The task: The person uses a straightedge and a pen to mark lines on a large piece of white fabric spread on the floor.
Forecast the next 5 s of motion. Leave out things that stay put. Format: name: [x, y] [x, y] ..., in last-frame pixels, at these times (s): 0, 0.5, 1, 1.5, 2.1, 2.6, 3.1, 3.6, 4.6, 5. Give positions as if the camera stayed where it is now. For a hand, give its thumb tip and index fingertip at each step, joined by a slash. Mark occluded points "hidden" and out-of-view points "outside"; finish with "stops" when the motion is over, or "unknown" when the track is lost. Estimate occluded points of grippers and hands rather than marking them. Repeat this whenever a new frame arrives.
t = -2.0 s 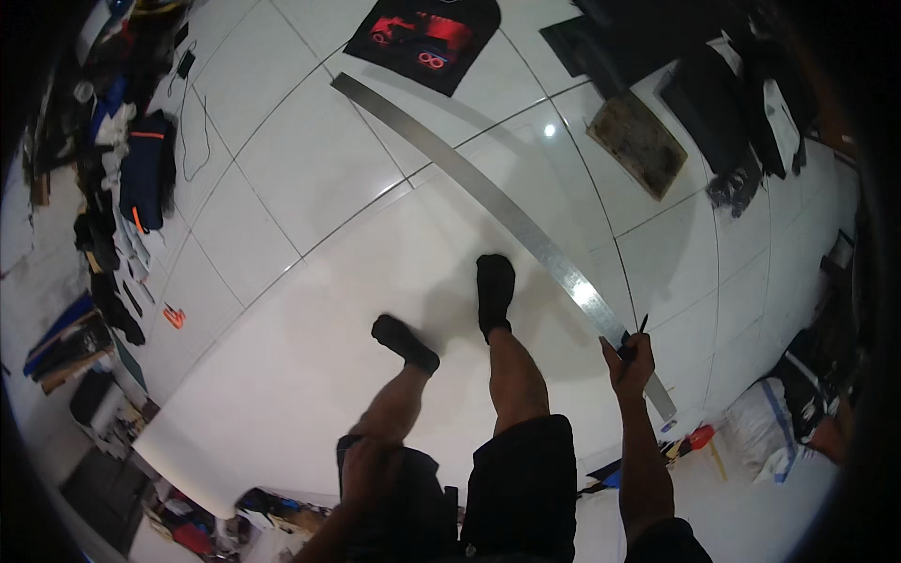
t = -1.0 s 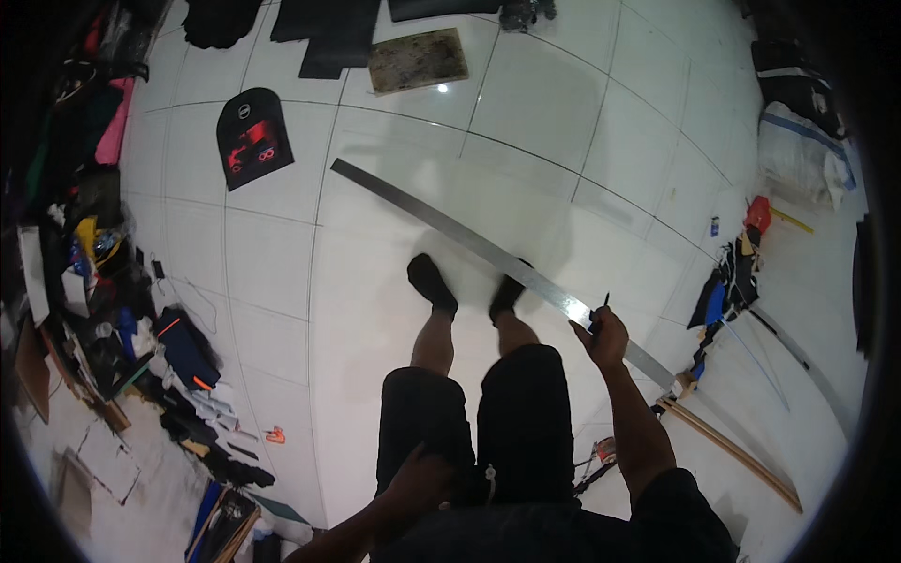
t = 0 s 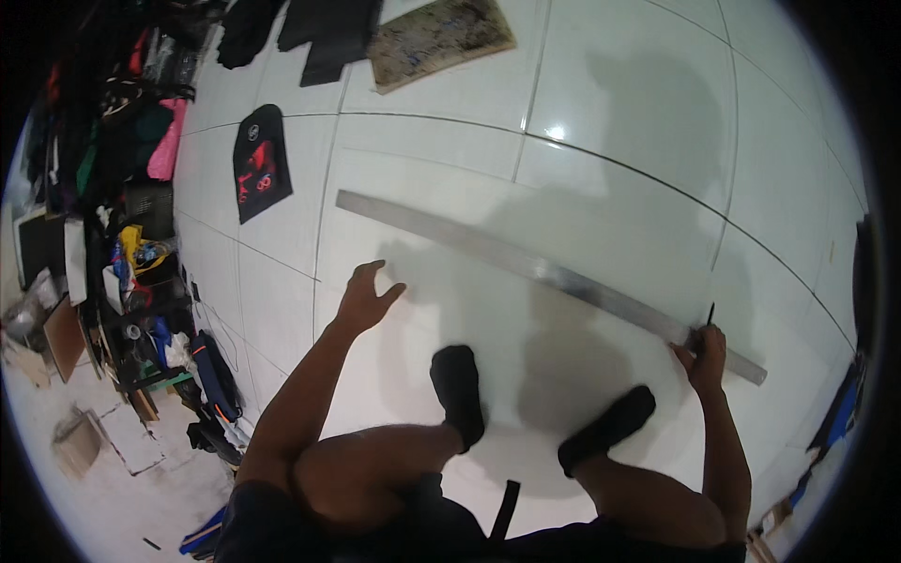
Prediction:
long metal ruler: [549, 273] [539, 239] [532, 225] [538, 223] [549, 229] [562, 233] [538, 224] stops
black pen: [708, 322] [714, 297] [724, 280] [727, 281] [721, 274] [716, 298] [723, 291] [561, 205] [544, 223] [544, 221]
left hand: [399, 284]/[377, 258] [400, 212]/[356, 191] [403, 207]/[362, 186] [403, 203]/[360, 183] [399, 208]/[368, 182] [392, 203]/[357, 181] [405, 191]/[363, 181] stops
right hand: [679, 346]/[698, 338] [683, 324]/[704, 310] [693, 310]/[715, 298] [694, 306]/[717, 292] [692, 306]/[716, 292] [694, 305]/[712, 285] [709, 298]/[715, 283] [542, 199]/[545, 190] [527, 215]/[529, 209] [527, 215]/[529, 209]

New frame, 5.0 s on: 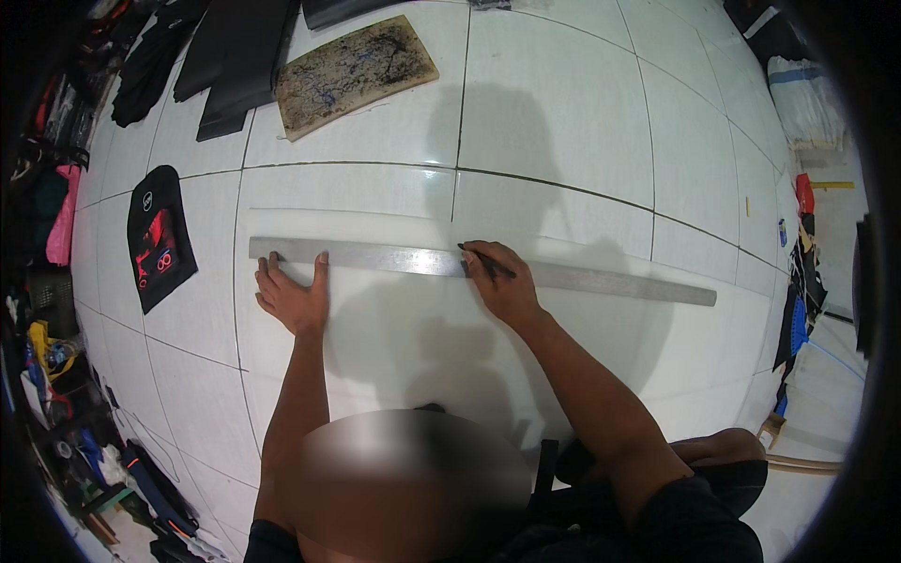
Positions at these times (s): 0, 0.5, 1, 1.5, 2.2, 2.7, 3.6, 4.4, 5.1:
long metal ruler: [473, 265] [470, 265] [468, 264] [469, 264] [469, 265] [495, 270] [635, 289] stops
black pen: [489, 260] [487, 261] [487, 261] [490, 259] [488, 275] [519, 269] [666, 294] [672, 291] [692, 298]
right hand: [470, 258]/[469, 252] [469, 259]/[468, 251] [470, 256]/[469, 251] [471, 257]/[470, 249] [476, 270]/[473, 258] [518, 282]/[520, 270] [654, 303]/[664, 285] [658, 303]/[670, 289] [678, 306]/[691, 296]

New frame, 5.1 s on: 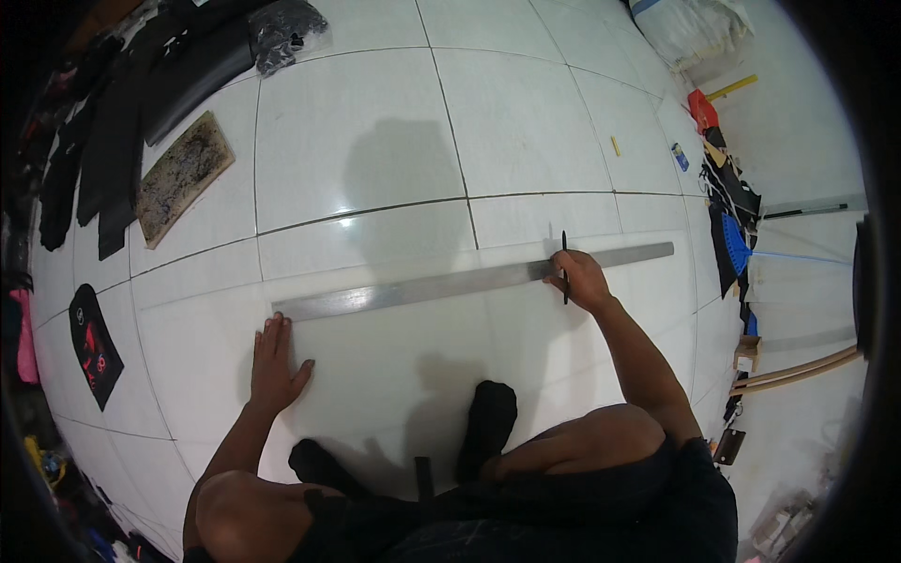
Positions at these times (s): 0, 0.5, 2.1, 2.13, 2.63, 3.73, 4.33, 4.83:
black pen: [565, 267] [563, 264] [500, 274] [501, 275] [502, 278] [500, 255] stops
right hand: [551, 281]/[561, 266] [548, 280]/[560, 261] [480, 275]/[481, 269] [480, 275]/[481, 268] [480, 276]/[480, 269] [479, 267]/[481, 270] stops

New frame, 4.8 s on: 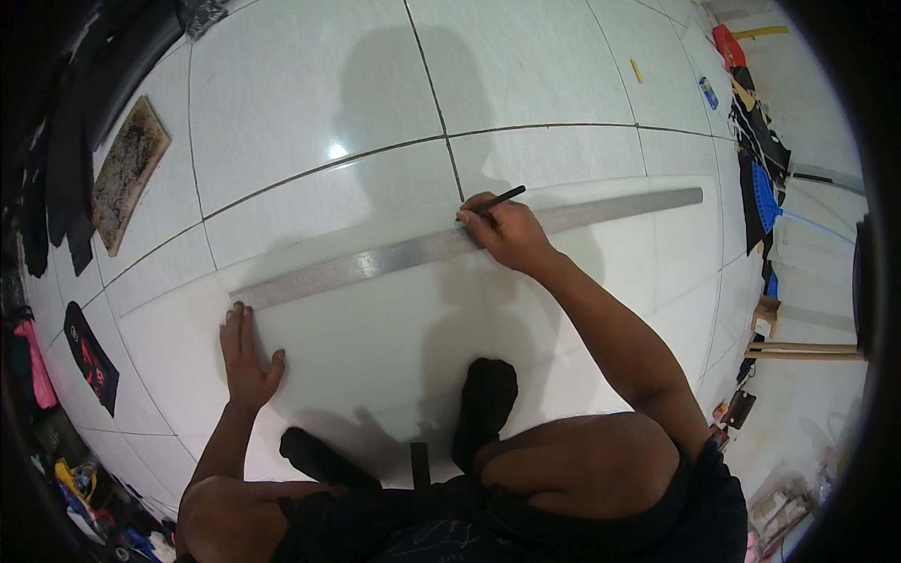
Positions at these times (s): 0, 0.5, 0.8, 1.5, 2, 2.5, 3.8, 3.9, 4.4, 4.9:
long metal ruler: [456, 241] [463, 243] [472, 245] [634, 210] [634, 210] [634, 210] [634, 210] [634, 210] [634, 210] [621, 210]
black pen: [491, 203] [469, 260] [481, 250] [621, 333] [692, 498] [758, 470] hidden hidden hidden [709, 202]
right hand: [464, 218]/[467, 217] [464, 268]/[459, 251] [484, 261]/[478, 244] [609, 324]/[614, 318] [686, 504]/[685, 509] [747, 478]/[737, 483] [810, 475]/[808, 467] unknown

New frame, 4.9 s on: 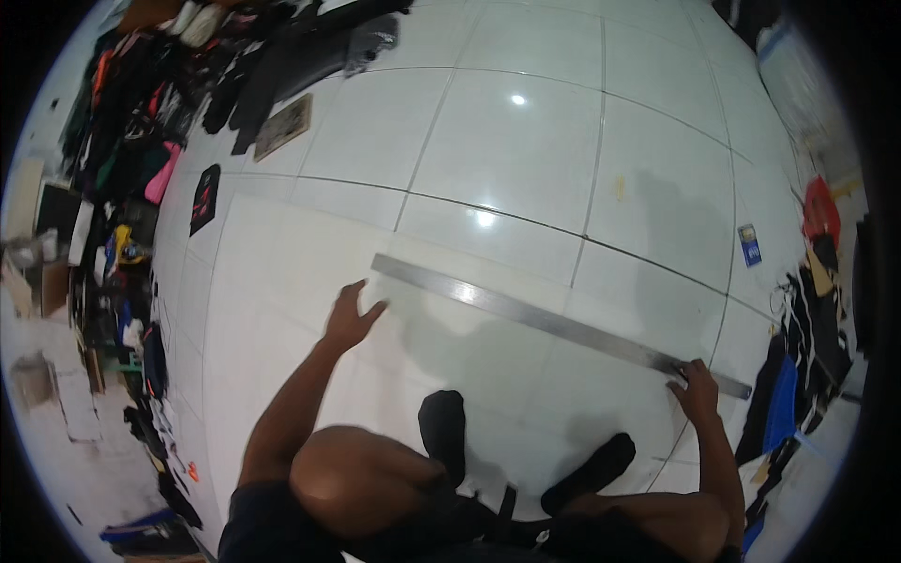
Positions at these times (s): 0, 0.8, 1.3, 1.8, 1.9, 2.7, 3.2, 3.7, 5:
long metal ruler: [570, 329] [565, 315] [561, 311] [559, 310] [568, 312] [566, 307] [566, 307] [566, 307] [644, 323]
black pen: [686, 373] [694, 363] [695, 360] [694, 358] [695, 358] [689, 379] [705, 445] [799, 278] [737, 339]
left hand: [382, 305]/[360, 284] [432, 283]/[399, 260] stops
right hand: [672, 389]/[681, 369] [688, 377]/[693, 358] [689, 371]/[694, 352] [689, 368]/[694, 348] [690, 367]/[695, 347] [681, 386]/[689, 370] [693, 455]/[700, 457] [792, 291]/[798, 288] [736, 352]/[746, 341]

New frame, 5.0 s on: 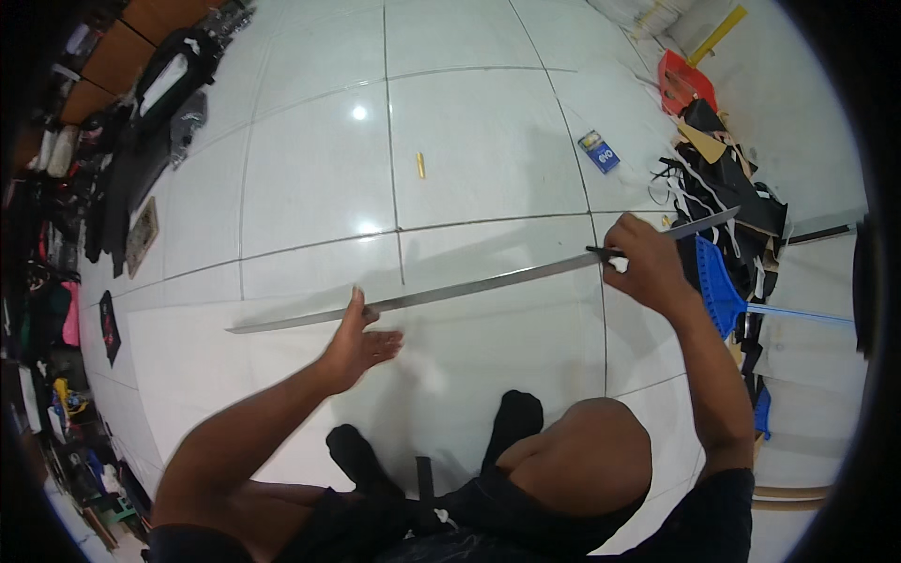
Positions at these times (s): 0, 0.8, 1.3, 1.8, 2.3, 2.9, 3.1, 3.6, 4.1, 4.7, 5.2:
long metal ruler: [486, 284] [18, 295] [204, 322] [246, 326] [242, 321] [234, 311] [232, 306] [238, 304] stops
black pen: [607, 252] [464, 267] [371, 278] [392, 324] [400, 317] [384, 296] [374, 292] [386, 275] [388, 282] stops

